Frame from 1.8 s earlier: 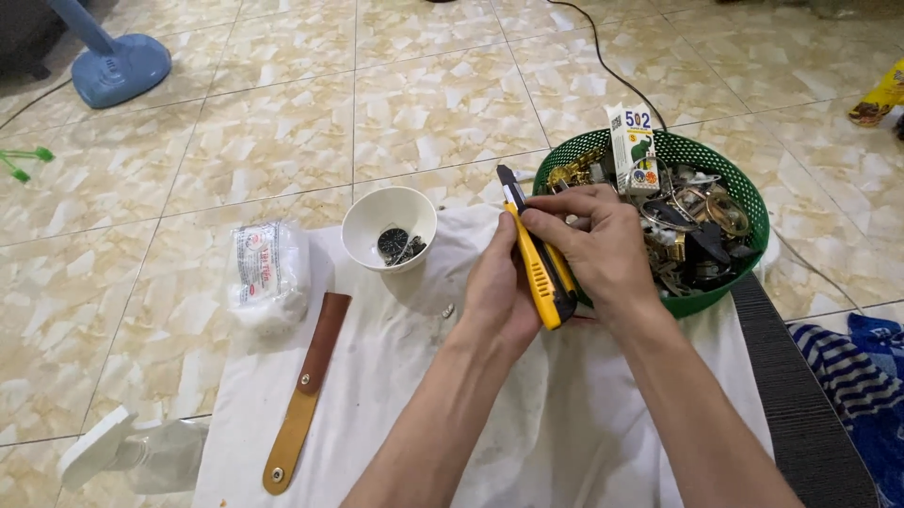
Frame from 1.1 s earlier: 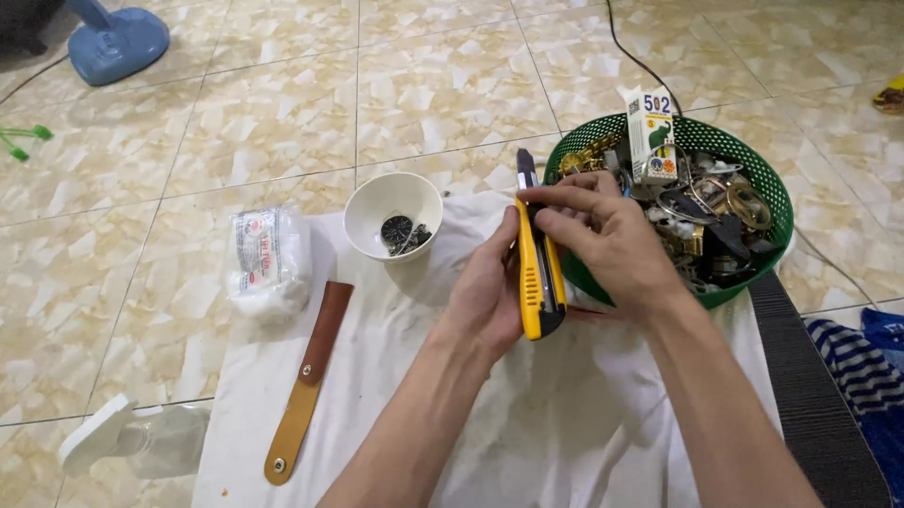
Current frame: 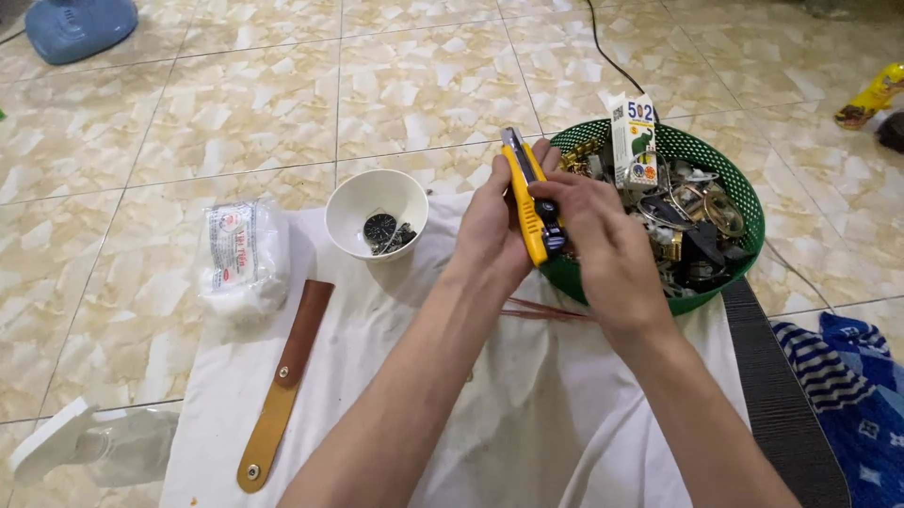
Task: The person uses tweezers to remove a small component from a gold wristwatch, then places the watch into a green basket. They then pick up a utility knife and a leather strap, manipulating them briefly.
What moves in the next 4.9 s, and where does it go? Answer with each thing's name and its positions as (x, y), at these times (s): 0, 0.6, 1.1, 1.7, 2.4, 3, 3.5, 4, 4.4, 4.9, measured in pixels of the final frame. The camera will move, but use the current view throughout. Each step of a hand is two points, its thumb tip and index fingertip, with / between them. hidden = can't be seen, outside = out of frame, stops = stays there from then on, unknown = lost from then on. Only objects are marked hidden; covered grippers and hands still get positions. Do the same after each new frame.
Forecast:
yellow utility knife: (531, 200) (544, 210) (559, 218) (581, 219) (626, 207) (595, 225) stops
brown leather sheath with snap flap: (285, 378) (285, 378) (285, 378) (285, 378) (285, 378) (285, 378) (285, 378) (273, 365) (263, 355) (274, 323)
red tweezers: (548, 310) (548, 310) (548, 310) (548, 310) (548, 310) (506, 318) (544, 271) (574, 234) stops
left hand: (494, 158)/(532, 145) (502, 171)/(536, 151) (519, 178)/(541, 161) (541, 179)/(559, 162) (573, 201)/(594, 183) (490, 344)/(492, 295) (457, 251)/(457, 240) (303, 307)/(307, 300) (268, 366)/(254, 352) (239, 290)/(280, 293)
right hand: (571, 181)/(526, 185) (551, 224)/(571, 212) (563, 214)/(587, 233) (592, 221)/(610, 225) (630, 224)/(646, 207) (528, 323)/(524, 313) (582, 213)/(585, 207) (335, 324)/(336, 325) (286, 359)/(268, 344) (299, 317)/(281, 316)

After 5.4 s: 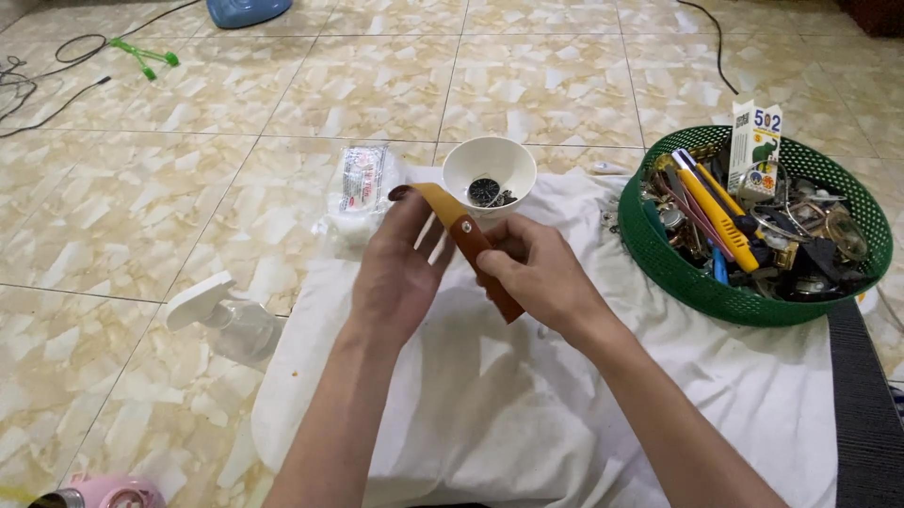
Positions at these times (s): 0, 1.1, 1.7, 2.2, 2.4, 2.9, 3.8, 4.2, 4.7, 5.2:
brown leather sheath with snap flap: (477, 251) (546, 268) (615, 256) (616, 241) (600, 239) (577, 234) (576, 249) (584, 244) stops
red tweezers: (699, 216) (699, 216) (706, 204) (711, 195) (717, 212) (683, 204) hidden hidden hidden (757, 212)
silver tweezers: (686, 212) (686, 212) (686, 212) (694, 195) (685, 183) (648, 198) (614, 193) hidden hidden hidden
left hand: (411, 191)/(428, 186) (541, 222)/(547, 215) (624, 211)/(636, 213) (616, 209)/(634, 191) (606, 214)/(627, 203) (586, 220)/(616, 211) (588, 226)/(615, 214) (591, 212)/(617, 191) (593, 203)/(606, 191) (567, 160)/(614, 195)
right hand: (483, 259)/(474, 250) (562, 213)/(553, 221) (739, 215)/(716, 209) (703, 217)/(716, 219) (708, 200)/(710, 185) (695, 193)/(693, 175) (642, 185)/(635, 164) (641, 159)/(632, 150) (614, 179)/(610, 145) (613, 178)/(599, 165)

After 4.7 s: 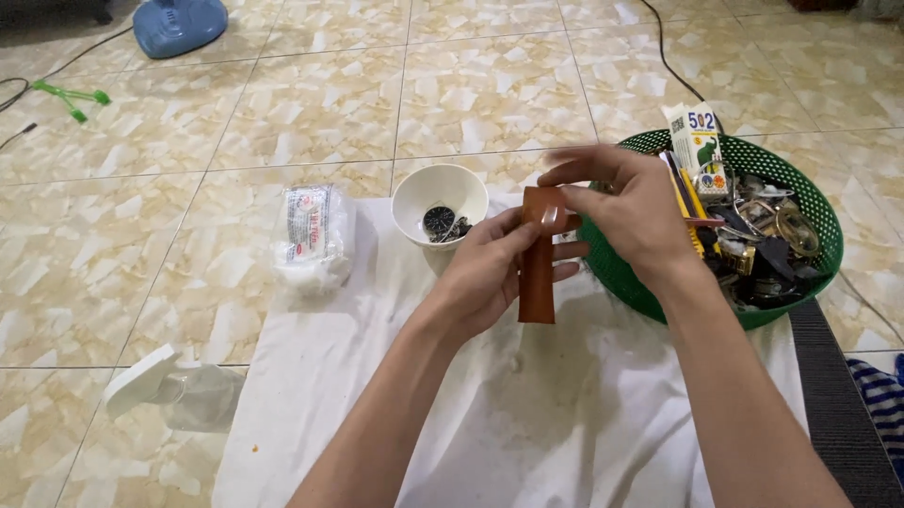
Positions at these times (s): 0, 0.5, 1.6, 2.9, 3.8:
brown leather sheath with snap flap: (538, 257) (535, 264) (511, 260) (522, 245) (647, 203)
red tweezers: hidden (698, 224) (667, 223) (665, 222) hidden
left hand: (538, 223)/(553, 206) (506, 182)/(561, 211) (514, 207)/(535, 217) (508, 192)/(527, 192) (633, 225)/(630, 190)
right hand: (556, 198)/(547, 163) (555, 197)/(538, 185) (535, 208)/(520, 213) (524, 234)/(558, 205) (646, 241)/(663, 211)

